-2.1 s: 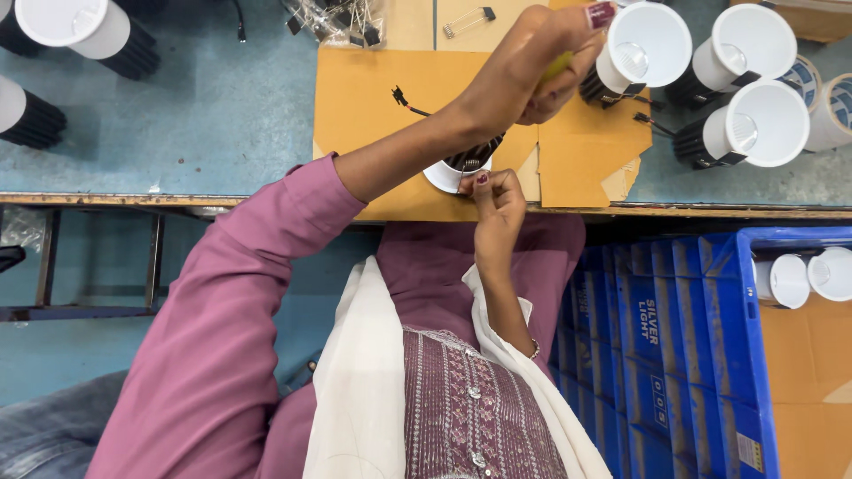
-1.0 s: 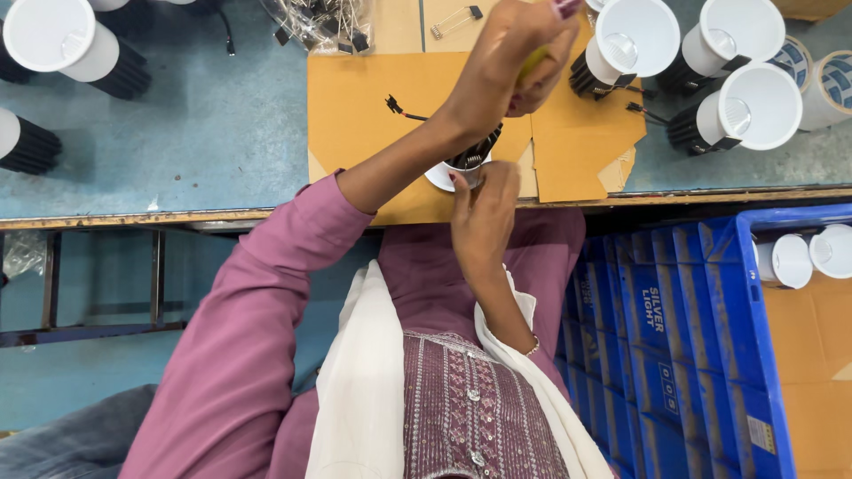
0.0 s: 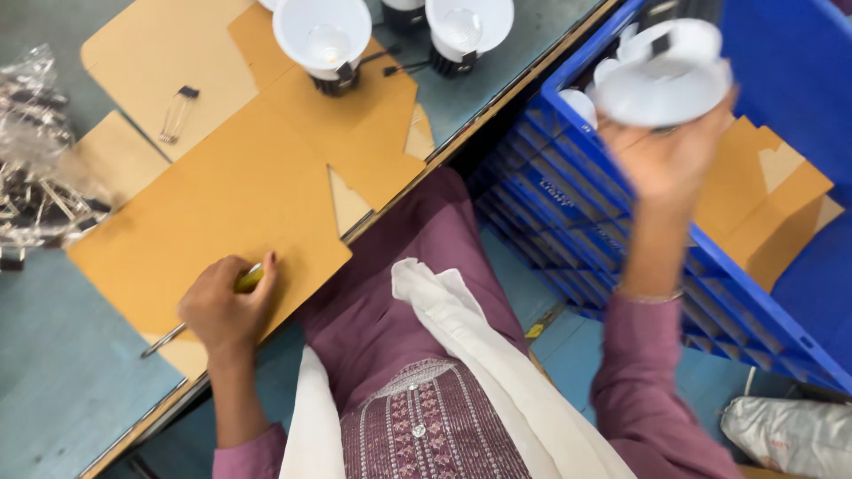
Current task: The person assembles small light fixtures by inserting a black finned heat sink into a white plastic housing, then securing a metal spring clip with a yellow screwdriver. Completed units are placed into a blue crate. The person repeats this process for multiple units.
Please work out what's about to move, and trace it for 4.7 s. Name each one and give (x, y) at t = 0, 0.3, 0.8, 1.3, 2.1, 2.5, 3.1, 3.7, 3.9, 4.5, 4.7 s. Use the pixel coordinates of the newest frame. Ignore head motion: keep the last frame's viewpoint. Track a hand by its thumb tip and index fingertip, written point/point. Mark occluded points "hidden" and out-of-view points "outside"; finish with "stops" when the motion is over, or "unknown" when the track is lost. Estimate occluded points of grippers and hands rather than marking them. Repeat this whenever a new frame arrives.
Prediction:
yellow-handled screwdriver: (240, 283) (230, 273) (214, 284) (204, 288) (225, 270) (219, 270) (211, 267) (210, 271) (206, 271) (211, 272) (213, 271)
white light fixture with black heat sink: (663, 73) (722, 52) (717, 57) (718, 29) (676, 18) stops
white light fixture with black heat sink: (466, 27) (466, 27) (466, 27) (466, 27) (466, 27) (442, 18) (657, 45) (618, 162) (608, 159) (614, 151) (614, 150)
white light fixture with black heat sink: (403, 9) (403, 9) (403, 9) (403, 9) (403, 9) outside outside (639, 125) (637, 121) (651, 117) (651, 117)
left hand: (267, 256)/(247, 277) (256, 247)/(238, 270) (244, 254)/(232, 263) (237, 255)/(224, 265) (248, 250)/(233, 267) (244, 243)/(229, 265) (231, 254)/(216, 268) (228, 265)/(214, 272) (224, 266)/(212, 275) (229, 266)/(216, 276) (231, 264)/(217, 274)
right hand: (727, 83)/(665, 64) (766, 25)/(718, 28) (722, 43)/(688, 42) (734, 22)/(697, 31) (552, 12)/outside (428, 14)/outside (683, 23)/outside (622, 160)/(627, 149) (614, 164)/(620, 138) (636, 130)/(627, 145) (633, 131)/(623, 140)

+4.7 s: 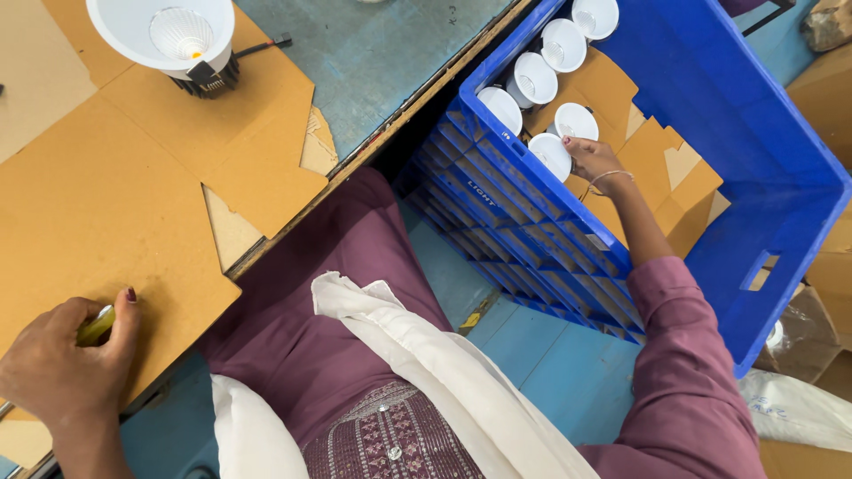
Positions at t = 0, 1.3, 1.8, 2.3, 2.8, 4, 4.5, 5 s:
yellow-handled screwdriver: (90, 327) (101, 309) (93, 311) outside outside outside (29, 151) (134, 101)
white light fixture with black heat sink: (166, 29) (690, 19) (614, 73) hidden hidden hidden (545, 169) (545, 169)
white light fixture with black heat sink: hidden hidden hidden hidden hidden outside outside (122, 261)
left hand: (116, 316)/(97, 330) (132, 299)/(116, 308) (129, 290)/(110, 302) (114, 275)/(86, 297) (213, 390)/(199, 364) outside outside (99, 243)/(98, 210)
right hand: (565, 139)/(557, 146) (665, 55)/(689, 39) (601, 96)/(609, 83) (644, 76)/(651, 80) (217, 236)/(195, 252) outside (169, 121)/(120, 77) (47, 63)/(12, 49)

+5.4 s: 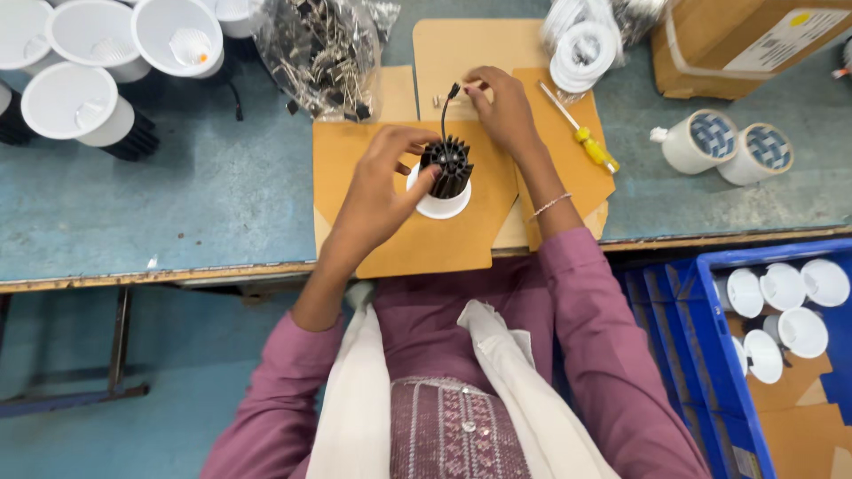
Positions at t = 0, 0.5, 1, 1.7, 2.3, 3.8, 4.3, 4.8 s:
white light fixture with black heat sink: (442, 177) (438, 172) (438, 172) (438, 172) (449, 198) (468, 189) stops
metal spring clip with black tip: (453, 97) (517, 131) (495, 205) (499, 207) (518, 201) (466, 218) (464, 222) (479, 202)
left hand: (437, 175)/(438, 139) (441, 183)/(442, 155) (486, 197)/(490, 201) (494, 203)/(494, 203) (473, 192)/(472, 144) (464, 189)/(468, 176) (463, 192)/(461, 185) (461, 190)/(459, 183)
right hand: (468, 91)/(468, 84) (511, 131)/(508, 126) (497, 213)/(501, 207) (488, 233)/(486, 220) (509, 220)/(505, 198) (469, 222)/(454, 226) (471, 226)/(455, 229) (483, 213)/(486, 200)

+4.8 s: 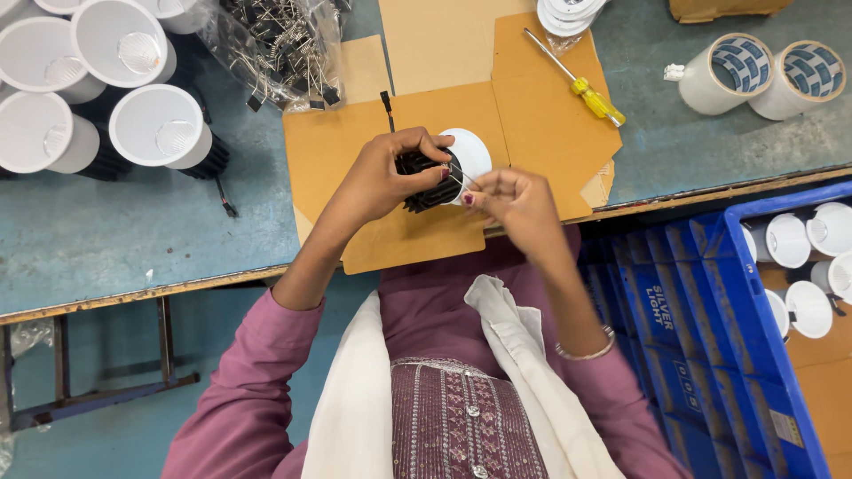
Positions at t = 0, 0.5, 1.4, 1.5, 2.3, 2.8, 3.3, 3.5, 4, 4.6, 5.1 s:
yellow-handled screwdriver: (578, 84) (578, 84) (578, 84) (578, 84) (578, 84) (578, 84) (578, 84) (578, 84) (668, 93) (383, 97) (418, 112)
white light fixture with black heat sink: (446, 170) (445, 172) (443, 168) (444, 168) (450, 169) (443, 180) (429, 165) (433, 160) (430, 152) (435, 164) (444, 193)
metal spring clip with black tip: (465, 182) (456, 170) (452, 169) (454, 169) (463, 157) (459, 181) (430, 191) (437, 184) (436, 188) (436, 193) (449, 209)
left hand: (439, 174)/(437, 166) (439, 179)/(441, 169) (438, 172)/(430, 155) (438, 170)/(430, 154) (442, 168)/(438, 146) (493, 131)/(470, 138) (593, 218)/(600, 208) (592, 161)/(612, 126) (662, 114)/(662, 76) (327, 55)/(390, 112) (381, 80)/(419, 134)
right hand: (468, 195)/(470, 180) (462, 178)/(441, 147) (460, 174)/(446, 147) (462, 173)/(448, 146) (468, 168)/(466, 149) (448, 199)/(455, 196) (430, 208)/(442, 204) (437, 212)/(447, 206) (447, 215)/(449, 201) (435, 205)/(442, 201) (445, 214)/(462, 221)

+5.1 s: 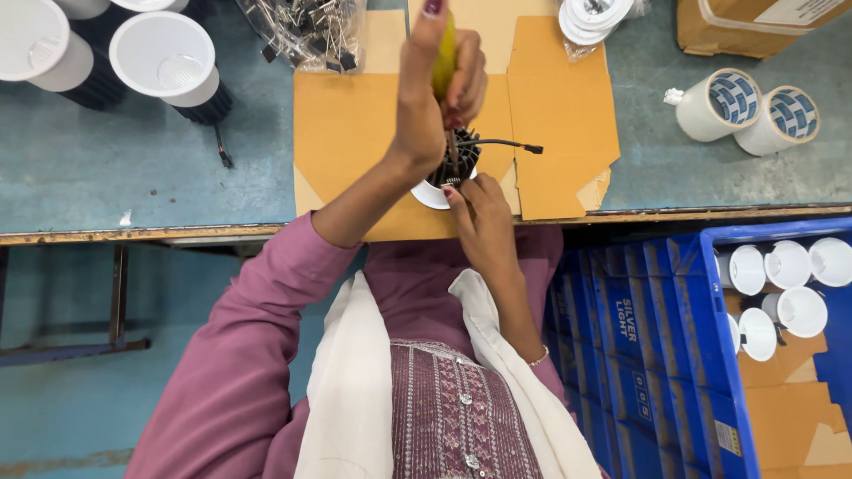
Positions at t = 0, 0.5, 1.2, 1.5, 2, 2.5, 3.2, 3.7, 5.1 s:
yellow-handled screwdriver: (445, 73) (495, 128) (453, 132) (437, 133) (412, 135) (357, 162) stops
white light fixture with black heat sink: (449, 169) (431, 170) (439, 170) (438, 164) (482, 135) (474, 143) (470, 145) (469, 149) (478, 141)
metal spring clip with black tip: (451, 185) (463, 185) (479, 184) hidden hidden hidden hidden hidden hidden
bunch of metal spring clips: hidden hidden hidden hidden hidden hidden (329, 13) (317, 40) (455, 6)
left hand: (421, 26)/(443, 95) (533, 101)/(495, 150) (517, 46)/(503, 109) (526, 56)/(505, 118) (462, 147)/(425, 132) (345, 32)/outside (334, 6)/outside outside outside
right hand: (448, 189)/(462, 199) (471, 215)/(469, 196) (478, 194)/(475, 186) (451, 196)/(484, 176) (485, 155)/(497, 93) (514, 138)/(513, 102) (511, 142)/(504, 115) (510, 146)/(501, 122) (544, 133)/(537, 112)

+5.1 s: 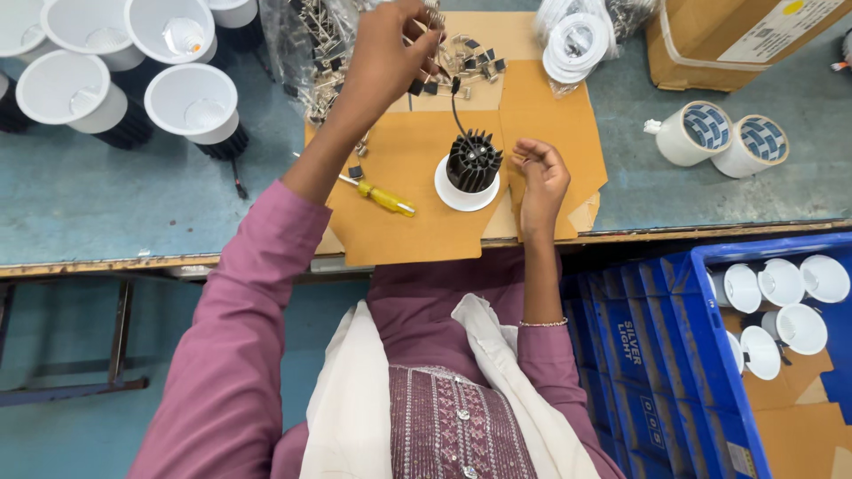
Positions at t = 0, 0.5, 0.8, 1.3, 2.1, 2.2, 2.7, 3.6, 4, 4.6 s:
bunch of metal spring clips: (442, 56) (455, 67) stops
metal spring clip with black tip: hidden hidden hidden (426, 129) (476, 213) (471, 209) (480, 209) (509, 208) stops
left hand: (432, 35)/(434, 31) (404, 87)/(405, 60) (388, 77)/(391, 34) (435, 113)/(442, 118) (469, 198)/(470, 186) (471, 200)/(465, 191) (471, 199)/(469, 198) (456, 187)/(481, 112) (499, 184)/(476, 126) (471, 180)/(509, 162)
right hand: (529, 161)/(522, 143) (547, 183)/(552, 162) (553, 184)/(559, 158) (522, 188)/(516, 173) (484, 214)/(466, 206) (481, 214)/(467, 206) (499, 204)/(482, 207) (513, 223)/(496, 218) (518, 221)/(500, 219) (521, 221)/(501, 219)

